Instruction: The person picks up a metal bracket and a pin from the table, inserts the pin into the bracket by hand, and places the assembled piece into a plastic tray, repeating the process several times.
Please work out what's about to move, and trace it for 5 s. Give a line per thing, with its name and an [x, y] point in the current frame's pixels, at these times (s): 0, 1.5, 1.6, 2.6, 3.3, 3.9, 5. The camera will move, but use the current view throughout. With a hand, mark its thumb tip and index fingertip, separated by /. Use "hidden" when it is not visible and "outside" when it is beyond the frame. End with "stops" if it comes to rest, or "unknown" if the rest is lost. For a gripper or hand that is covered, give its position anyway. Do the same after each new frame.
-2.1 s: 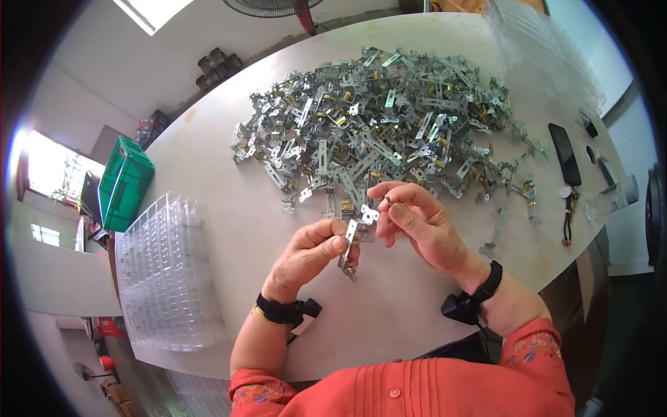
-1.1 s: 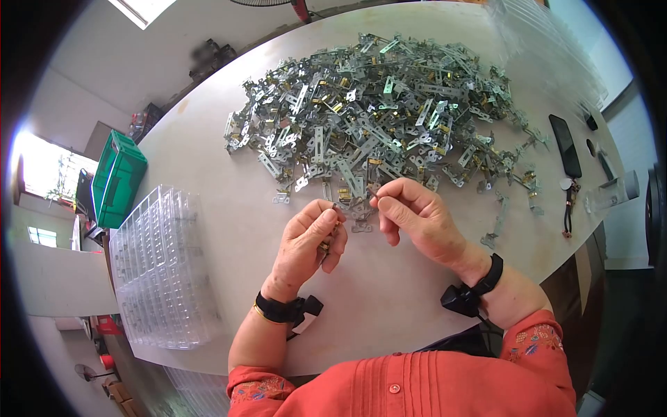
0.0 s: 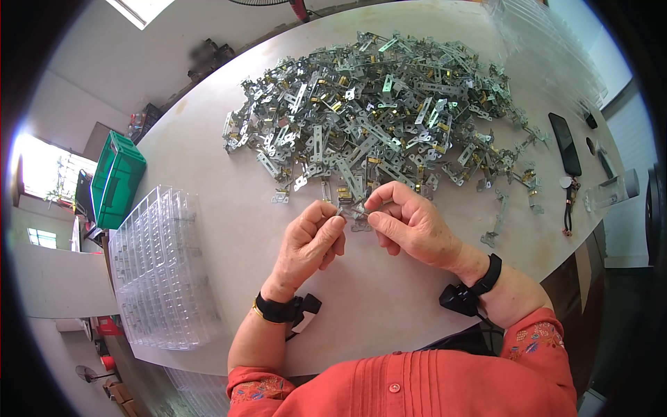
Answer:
slotted metal bracket with brass part: [339, 217] [322, 238] [322, 238] [362, 245] [339, 243] [343, 216] [331, 222]
small metal pin: [361, 212] [359, 211] [360, 211] [364, 227] [365, 229] [386, 185] [359, 218]
left hand: [337, 216]/[342, 222] [323, 211]/[335, 222] [325, 213]/[336, 223] [358, 242]/[360, 249] [333, 221]/[352, 237] [334, 229]/[335, 195] [329, 212]/[337, 212]
right hand: [374, 217]/[370, 209] [371, 219]/[368, 222] [372, 220]/[369, 223] [369, 225]/[369, 229] [372, 240]/[372, 235] [396, 192]/[384, 190] [372, 223]/[365, 229]

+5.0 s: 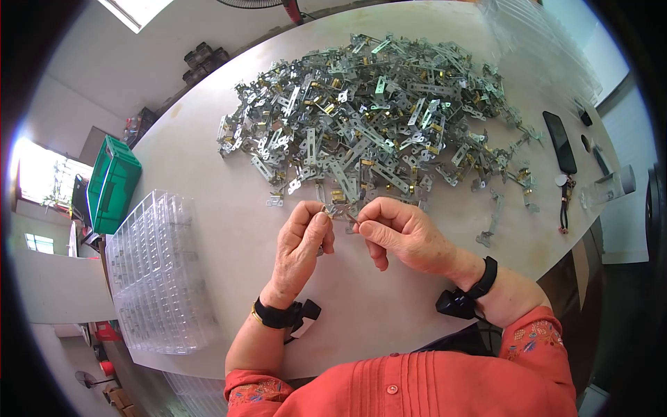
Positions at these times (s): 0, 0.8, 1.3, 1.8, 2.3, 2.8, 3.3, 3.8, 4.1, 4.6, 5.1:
slotted metal bracket with brass part: [325, 224] [321, 224] [333, 230] [336, 217] [330, 212] [332, 226] [343, 236] [339, 228] [338, 231] [354, 220] [344, 209]
small metal pin: [352, 220] [352, 213] [353, 218] [371, 197] [353, 213] [355, 211] [357, 214] [366, 202] [358, 211] [373, 192] [372, 193]
left hand: [323, 215]/[331, 214] [332, 220]/[329, 217] [346, 227]/[339, 225] [332, 219]/[333, 221] [320, 212]/[325, 218] [339, 226]/[335, 223] [352, 238]/[347, 232] [345, 230]/[339, 222] [348, 233]/[341, 223] [335, 228]/[341, 226] [339, 226]/[337, 219]
right hand: [365, 225]/[359, 231] [364, 219]/[359, 213] [365, 223]/[360, 224] [378, 201]/[374, 205] [364, 219]/[362, 224] [367, 218]/[359, 217] [365, 222]/[360, 223] [372, 209]/[362, 203] [369, 216]/[363, 218] [381, 199]/[377, 200] [380, 201]/[375, 199]

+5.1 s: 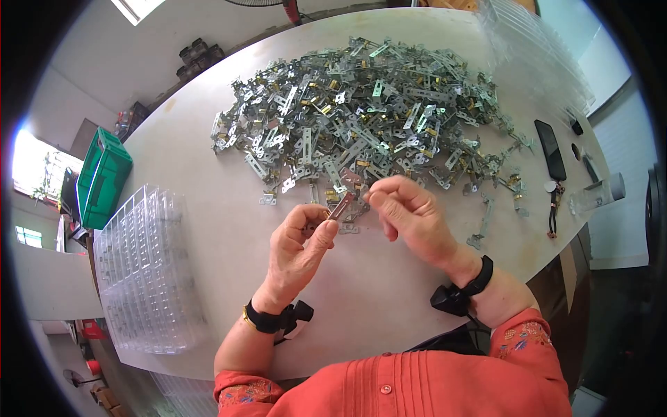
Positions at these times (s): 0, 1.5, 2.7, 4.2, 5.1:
slotted metal bracket with brass part: [340, 208] [344, 213] [335, 227] [109, 249] [110, 252]
small metal pin: [368, 193] [379, 190] [383, 184] [349, 232] [346, 234]
left hand: [334, 225]/[331, 218] [336, 230]/[341, 226] [324, 222]/[311, 213] [109, 256]/[106, 260] [115, 255]/[114, 260]
right hand: [377, 202]/[370, 199] [381, 199]/[372, 199] [388, 190]/[378, 189] [354, 240]/[353, 241] [353, 242]/[352, 243]

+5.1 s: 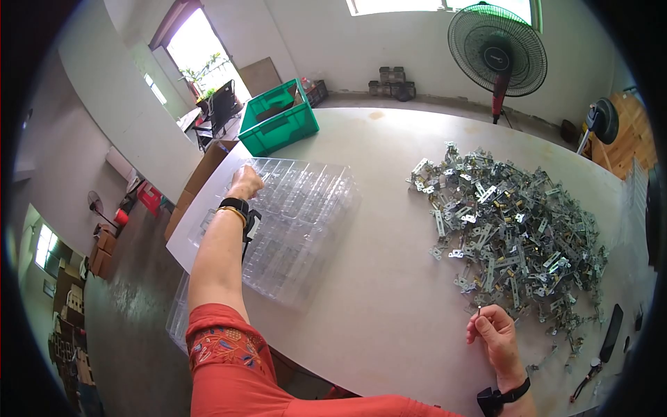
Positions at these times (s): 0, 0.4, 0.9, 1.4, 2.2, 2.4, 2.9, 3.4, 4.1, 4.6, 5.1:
small metal pin: [479, 311] [479, 311] [477, 312] [463, 331] [459, 334] [460, 333] [469, 330] [465, 322] [453, 258] [455, 260] [451, 271]
slotted metal bracket with brass part: hidden hidden hidden [492, 294] [483, 294] [480, 294] [474, 294] [440, 276] [425, 264] [426, 265] [442, 274]
left hand: [261, 184]/[256, 186] [258, 184]/[254, 183] [302, 162]/[294, 166] [488, 250]/[482, 244] [495, 279]/[477, 282] [497, 278]/[482, 279] [474, 290]/[463, 288] [445, 263]/[450, 260] [438, 247]/[439, 251] [442, 254]/[442, 254] [449, 271]/[449, 268]
right hand: [480, 318]/[477, 318] [480, 318]/[477, 319] [481, 318]/[476, 320] [469, 335]/[464, 338] [467, 342]/[460, 342] [468, 340]/[460, 341] [474, 334]/[466, 336] [468, 327]/[462, 328] [462, 263]/[459, 259] [464, 265]/[461, 263] [457, 273]/[455, 271]

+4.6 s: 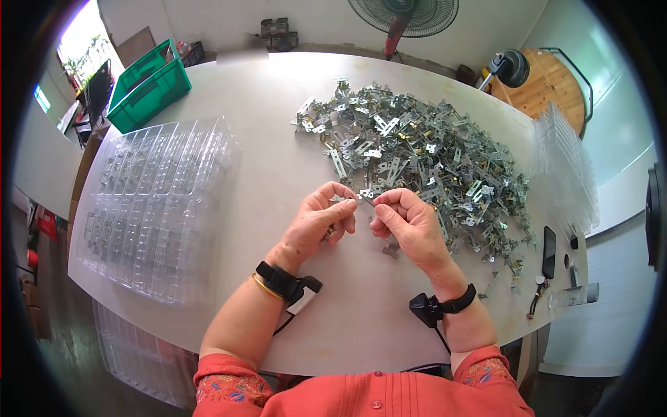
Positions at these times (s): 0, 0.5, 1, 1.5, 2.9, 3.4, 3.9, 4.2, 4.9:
small metal pin: [369, 202] [369, 216] [388, 205] [371, 205] [374, 221] [377, 221] [372, 216] [394, 192] [382, 196]
slotted metal bracket with brass part: [336, 215] [357, 221] [363, 225] [337, 215] [355, 239] [350, 225] [349, 223] [365, 198] [351, 204]
left hand: [353, 199]/[352, 198] [365, 217]/[363, 213] [368, 222]/[368, 220] [349, 202]/[354, 198] [372, 235]/[367, 232] [358, 212]/[356, 212] [344, 195]/[368, 214] [338, 193]/[366, 182] [337, 190]/[353, 188]
right hand: [382, 207]/[377, 204] [377, 217]/[373, 215] [394, 202]/[392, 208] [382, 214]/[380, 215] [380, 221]/[378, 229] [386, 225]/[386, 221] [380, 225]/[380, 221] [403, 194]/[396, 192] [393, 200]/[389, 202]

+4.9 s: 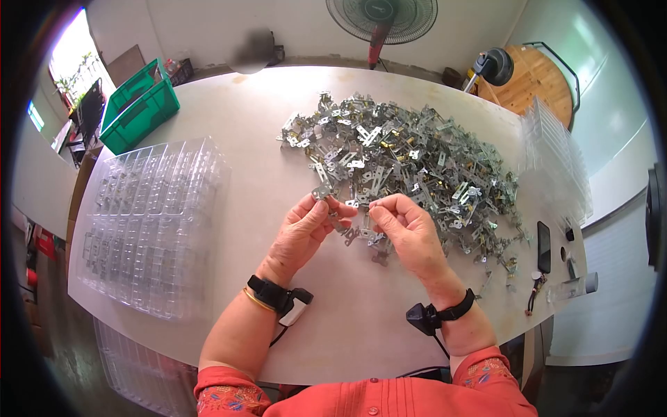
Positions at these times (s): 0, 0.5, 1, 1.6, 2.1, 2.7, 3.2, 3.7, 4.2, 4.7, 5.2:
small metal pin: [365, 205] [355, 216] [358, 219] [353, 224] [360, 215] [358, 212] [359, 213] [361, 221] [359, 226] [371, 210] [376, 208]
slotted metal bracket with brass part: [335, 216] [334, 229] [334, 227] [346, 228] [356, 235] [333, 227] [336, 229] [349, 235] [359, 245] [355, 223] [359, 224]
left hand: [320, 203]/[336, 200] [337, 213]/[340, 219] [340, 213]/[339, 221] [352, 228]/[347, 232] [358, 237]/[352, 238] [334, 214]/[338, 219] [338, 217]/[340, 223] [352, 232]/[349, 237] [358, 249]/[356, 245] [354, 229]/[348, 226] [344, 217]/[356, 215]
right hand: [376, 209]/[372, 211] [367, 222]/[359, 218] [370, 225]/[362, 213] [364, 229]/[358, 224] [367, 222]/[367, 216] [368, 219]/[362, 217] [370, 222]/[367, 217] [375, 220]/[362, 220] [365, 230]/[362, 231] [375, 217]/[374, 217] [379, 213]/[380, 216]

